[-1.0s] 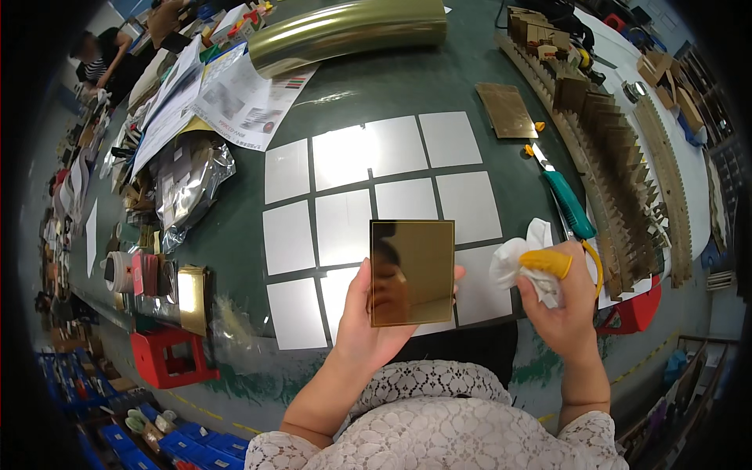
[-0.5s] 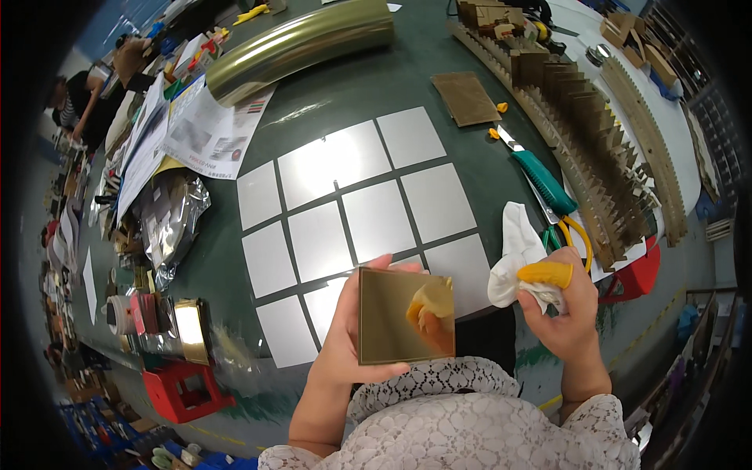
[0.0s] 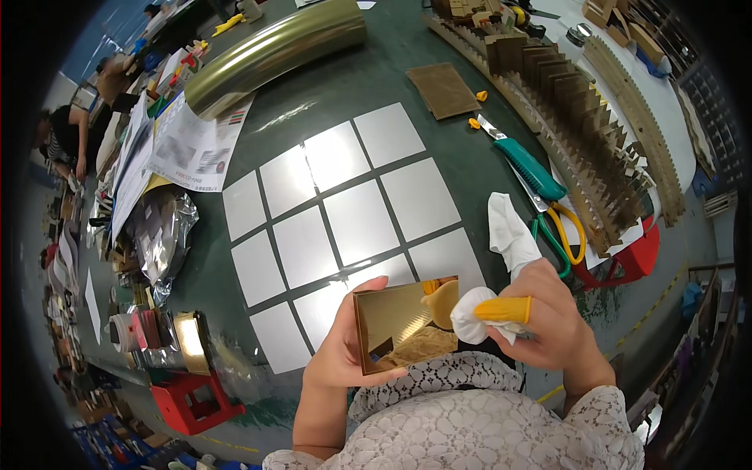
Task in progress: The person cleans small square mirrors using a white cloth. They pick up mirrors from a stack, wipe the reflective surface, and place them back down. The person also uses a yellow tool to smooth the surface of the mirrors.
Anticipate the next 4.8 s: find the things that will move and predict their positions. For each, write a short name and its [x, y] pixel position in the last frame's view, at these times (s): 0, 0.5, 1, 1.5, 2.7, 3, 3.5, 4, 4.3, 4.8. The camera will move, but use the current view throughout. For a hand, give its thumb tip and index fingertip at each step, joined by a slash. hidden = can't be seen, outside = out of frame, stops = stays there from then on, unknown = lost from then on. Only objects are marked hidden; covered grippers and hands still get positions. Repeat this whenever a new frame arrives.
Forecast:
gold square mirror: [407, 324] [410, 329] [405, 324] [416, 328] [342, 282] [342, 278] [348, 277] [356, 288] [364, 284] [345, 286]
wadded white wiping cloth: [479, 316] [451, 305] [486, 290] [446, 284] [508, 185] [499, 190] [503, 246] [408, 329] [373, 358] [405, 323]
left hand: [404, 380]/[380, 280] [411, 380]/[391, 282] [403, 379]/[377, 278] [416, 377]/[395, 279] [289, 277]/[356, 241] [291, 272]/[351, 235] [284, 276]/[363, 236] [292, 308]/[394, 244] [300, 316]/[402, 247] [283, 311]/[383, 245]
right hand: [495, 328]/[494, 311] [472, 324]/[468, 306] [505, 303]/[515, 293] [462, 297]/[479, 283] [511, 196]/[523, 186] [508, 202]/[523, 195] [510, 258]/[520, 233] [423, 345]/[417, 324] [394, 374]/[382, 356] [422, 338]/[420, 319]

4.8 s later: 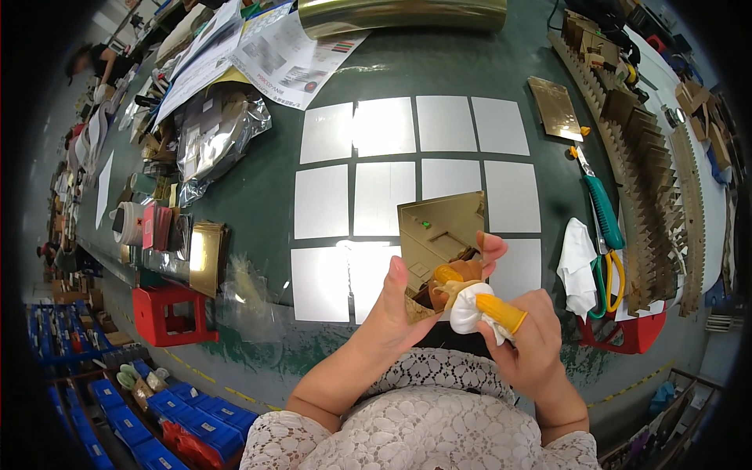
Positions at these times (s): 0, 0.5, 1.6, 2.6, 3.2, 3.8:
gold square mirror: [443, 253] [432, 249] [437, 252] [459, 264] [458, 302] [460, 317]
wadded white wiping cloth: [474, 309] [516, 293] [510, 311] [540, 294] [550, 300] [560, 311]
left hand: [380, 256]/[479, 226] [364, 228]/[471, 219] [376, 235]/[465, 217] [415, 236]/[477, 232] [450, 352]/[454, 233] [432, 368]/[443, 254]
right hand: [481, 329]/[493, 310] [519, 304]/[532, 286] [515, 318]/[526, 301] [547, 290]/[555, 281] [555, 297]/[564, 285] [566, 310]/[575, 295]

